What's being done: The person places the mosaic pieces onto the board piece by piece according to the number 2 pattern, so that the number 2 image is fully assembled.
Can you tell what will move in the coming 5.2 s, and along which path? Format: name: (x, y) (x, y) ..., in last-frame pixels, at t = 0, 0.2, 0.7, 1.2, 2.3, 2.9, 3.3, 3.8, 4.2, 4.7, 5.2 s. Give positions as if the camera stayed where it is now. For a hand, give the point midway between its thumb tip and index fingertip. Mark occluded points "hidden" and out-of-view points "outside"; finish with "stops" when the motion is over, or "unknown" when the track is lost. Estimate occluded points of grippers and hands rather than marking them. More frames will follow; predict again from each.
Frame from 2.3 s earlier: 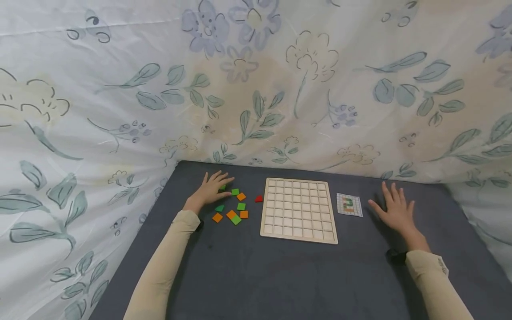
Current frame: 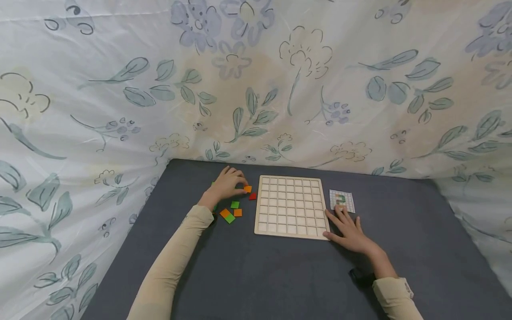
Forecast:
orange square tile: (248, 189) (253, 188) (262, 187) (270, 188) (282, 187) stops
left hand: (248, 190) (253, 189) (263, 189) (273, 189) (284, 187) (284, 188) (282, 188) (274, 185) (264, 185) (254, 185) (244, 185)

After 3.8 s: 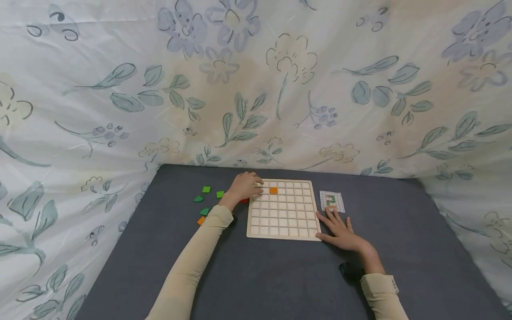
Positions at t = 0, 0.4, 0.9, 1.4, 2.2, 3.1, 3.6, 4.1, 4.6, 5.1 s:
light green square tile: (220, 194) (220, 194) (220, 194) (220, 194) (220, 194) (221, 194) (220, 193) (221, 193) (230, 191) (239, 191)
left hand: (265, 188) (255, 188) (245, 189) (235, 189) (227, 190) (223, 195) (221, 195) (223, 194) (231, 192) (240, 192)

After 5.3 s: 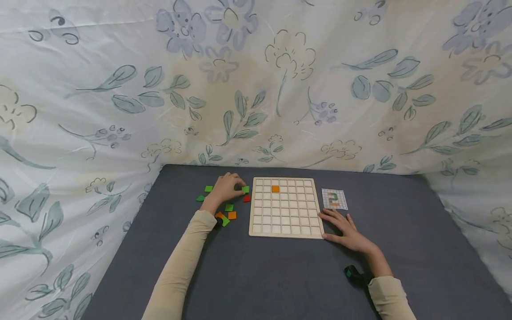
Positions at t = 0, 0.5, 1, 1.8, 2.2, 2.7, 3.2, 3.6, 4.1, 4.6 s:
light green square tile: (246, 189) (256, 190) (265, 190) (278, 189) (284, 190) stops
left hand: (247, 190) (259, 191) (267, 192) (281, 190) (285, 190) (286, 190) (284, 189) (278, 187) (267, 187) (255, 187)

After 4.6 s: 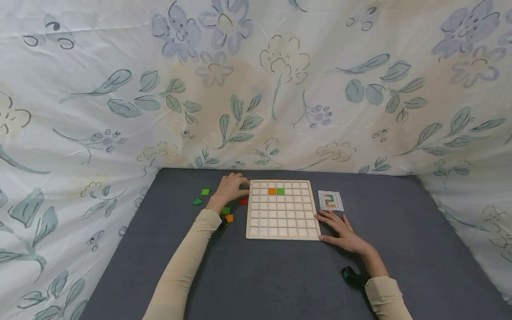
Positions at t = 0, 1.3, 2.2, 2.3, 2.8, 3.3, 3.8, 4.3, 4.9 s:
dark green corner tile: (197, 202) (197, 202) (197, 202) (197, 202) (197, 202) (198, 201) (203, 200) (212, 196) (223, 193)
left hand: (251, 190) (221, 192) (202, 198) (200, 200) (197, 202) (198, 202) (202, 202) (211, 199) (222, 196)

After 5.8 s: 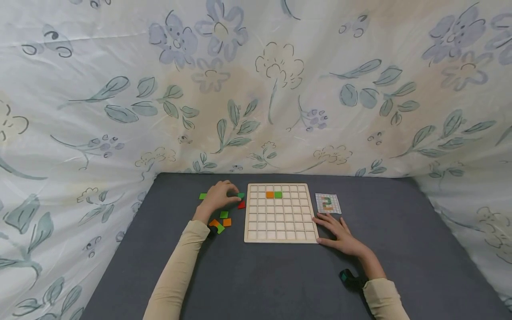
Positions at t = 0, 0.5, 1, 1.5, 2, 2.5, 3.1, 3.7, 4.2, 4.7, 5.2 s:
dark green corner tile: (241, 196) (251, 196) (263, 195) (273, 194) (278, 194) (282, 195) stops
left hand: (241, 198) (252, 198) (263, 197) (273, 198) (279, 197) (283, 198) (283, 197) (287, 196) stops

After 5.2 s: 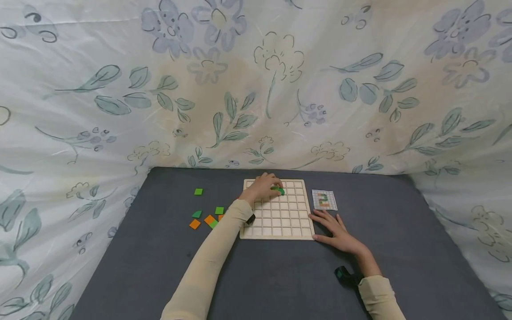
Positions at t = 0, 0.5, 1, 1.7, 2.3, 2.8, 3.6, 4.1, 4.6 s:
left hand: (284, 192) (284, 192) (284, 192) (282, 191) (274, 189) (263, 188) (242, 190) (230, 189) (218, 191)

